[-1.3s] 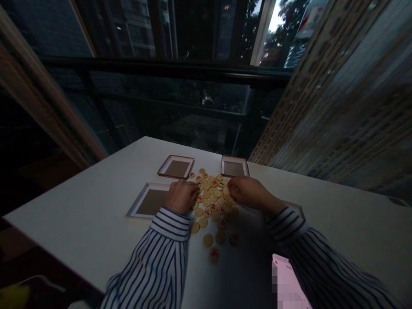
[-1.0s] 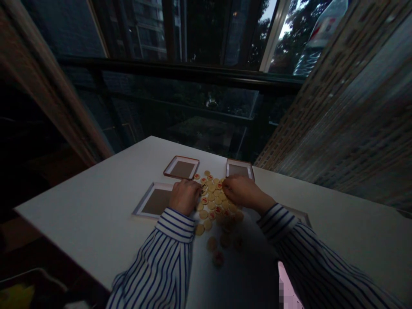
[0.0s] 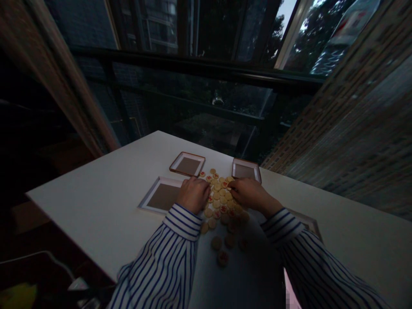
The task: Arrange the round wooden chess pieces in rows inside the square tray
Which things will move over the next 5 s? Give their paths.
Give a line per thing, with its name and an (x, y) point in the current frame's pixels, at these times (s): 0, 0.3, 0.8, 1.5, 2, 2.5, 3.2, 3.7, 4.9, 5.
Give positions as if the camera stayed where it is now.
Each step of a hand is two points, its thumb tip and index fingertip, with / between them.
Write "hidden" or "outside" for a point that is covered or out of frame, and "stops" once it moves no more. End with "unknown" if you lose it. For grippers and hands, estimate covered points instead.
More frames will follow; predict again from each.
round wooden chess piece with red character: hidden (230, 186) (234, 183) (236, 185) (222, 194) (198, 209) hidden hidden hidden hidden
left hand: (209, 188)/(210, 189) (210, 187)/(210, 188) (210, 186)/(211, 186) (204, 179)/(205, 176) (193, 173)/(193, 172) (189, 174)/(190, 172) (191, 175)/(191, 173) (191, 176)/(192, 174) (213, 180)/(213, 177) (213, 181)/(213, 178)
right hand: (232, 189)/(230, 189) (231, 188)/(230, 187) (239, 183)/(232, 179) (240, 185)/(231, 184) (227, 194)/(218, 192) (200, 210)/(193, 212) (197, 213)/(197, 209) (199, 213)/(199, 213) (260, 180)/(252, 173) (257, 181)/(249, 176)

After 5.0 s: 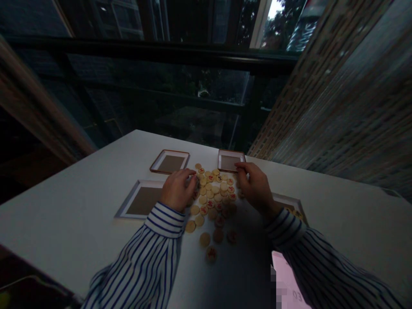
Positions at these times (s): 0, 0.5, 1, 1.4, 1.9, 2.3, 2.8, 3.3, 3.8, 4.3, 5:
round wooden chess piece with red character: hidden (224, 188) (223, 176) (227, 177) (231, 174) (230, 181) (235, 194) (239, 199) hidden hidden hidden
left hand: (196, 177)/(197, 173) (195, 177)/(197, 174) (196, 177)/(197, 175) (196, 177)/(197, 175) (196, 177)/(197, 175) (196, 177)/(198, 175) (197, 178)/(199, 177) (202, 183)/(204, 181) (218, 193)/(222, 188) (219, 192)/(222, 189) (212, 175)/(214, 175)
right hand: (240, 171)/(233, 166) (226, 190)/(224, 186) (225, 179)/(223, 178) (229, 175)/(224, 168) (232, 174)/(226, 172) (231, 184)/(225, 179) (239, 196)/(238, 192) (244, 204)/(243, 202) (240, 203)/(241, 201) (236, 191)/(236, 191) (233, 186)/(231, 185)

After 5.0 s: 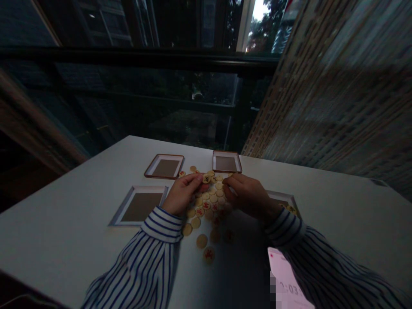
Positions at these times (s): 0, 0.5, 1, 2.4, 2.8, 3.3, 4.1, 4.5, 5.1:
round wooden chess piece with dark character: hidden hidden hidden hidden hidden (198, 178) (191, 170) stops
round wooden chess piece with dark character: (206, 179) (212, 184) (218, 190) hidden hidden hidden hidden hidden hidden
left hand: (205, 176)/(208, 176) (212, 183)/(216, 181) (205, 178)/(208, 179) (191, 183)/(192, 178) (199, 188)/(201, 181) (198, 182)/(199, 176) (188, 169)/(190, 168) stops
right hand: (227, 186)/(224, 185) (217, 194)/(213, 183) (224, 201)/(218, 191) (228, 200)/(228, 200) (224, 196)/(222, 195) (223, 196)/(222, 196) (224, 196)/(222, 197) (222, 198)/(221, 197) (221, 200)/(220, 200)

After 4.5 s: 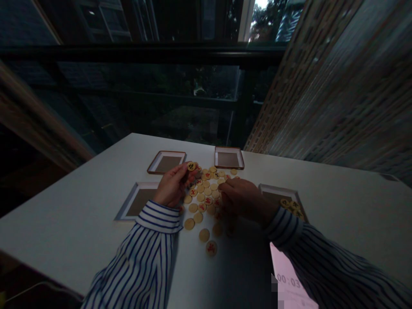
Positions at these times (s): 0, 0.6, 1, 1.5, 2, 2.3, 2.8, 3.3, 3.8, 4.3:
round wooden chess piece with dark character: (191, 167) (194, 168) (193, 167) (194, 167) (210, 168) (232, 164) (273, 154) (281, 165) (288, 171) (286, 176)
left hand: (189, 166)/(192, 164) (189, 168)/(192, 163) (191, 168)/(192, 163) (190, 167)/(189, 161) (208, 169)/(206, 161) (233, 164)/(229, 157) (275, 152)/(268, 147) (282, 162)/(274, 158) (288, 169)/(279, 167) (285, 173)/(283, 173)
right hand: (224, 194)/(223, 193) (224, 195)/(223, 195) (225, 192)/(224, 192) (249, 181)/(243, 176) (276, 177)/(267, 171) (288, 176)/(277, 171) (300, 172)/(291, 168) (298, 170)/(288, 168) (292, 177)/(281, 169) (286, 179)/(279, 172)

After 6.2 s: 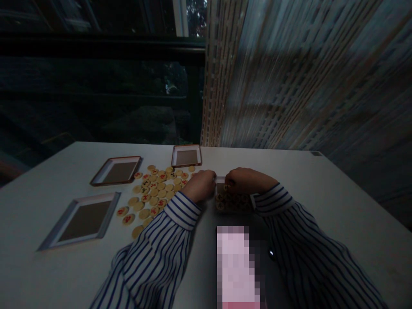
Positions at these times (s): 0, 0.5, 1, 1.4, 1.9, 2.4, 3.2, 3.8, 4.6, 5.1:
left hand: (213, 183)/(217, 181) (213, 184)/(217, 182) (213, 184)/(217, 182) (213, 184)/(216, 182) (212, 178)/(213, 173) (195, 160)/(195, 155) (145, 169)/(148, 165) (131, 181)/(133, 171) (132, 180)/(135, 173) (135, 179)/(140, 175)
right hand: (229, 189)/(229, 188) (230, 188)/(229, 189) (231, 188)/(228, 190) (231, 187)/(229, 188) (238, 177)/(238, 180) (236, 171)/(233, 172) (225, 170)/(222, 167) (184, 173)/(183, 170) (172, 173)/(174, 171) (181, 163)/(184, 166)

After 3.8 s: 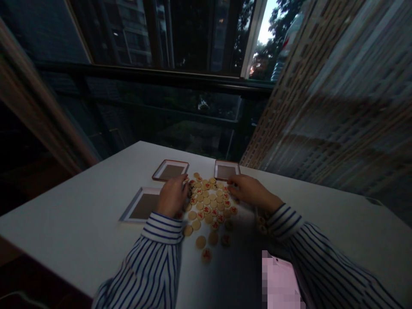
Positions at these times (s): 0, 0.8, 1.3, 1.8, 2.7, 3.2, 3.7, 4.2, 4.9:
round wooden chess piece with red character: hidden hidden hidden hidden (208, 175) (203, 180) (201, 179) (207, 175) hidden
left hand: (188, 183)/(188, 176) (188, 183)/(189, 177) (191, 183)/(192, 180) (192, 183)/(194, 182) (194, 183)/(197, 179) (200, 179)/(199, 176) (197, 178)/(197, 177) (183, 173)/(184, 173) (183, 174)/(184, 172)
right hand: (231, 188)/(229, 185) (217, 185)/(217, 183) (224, 177)/(224, 180) (219, 174)/(221, 175) (209, 178)/(206, 174) (203, 182)/(201, 177) (203, 183)/(199, 177) (208, 176)/(208, 173) (209, 185)/(207, 184)

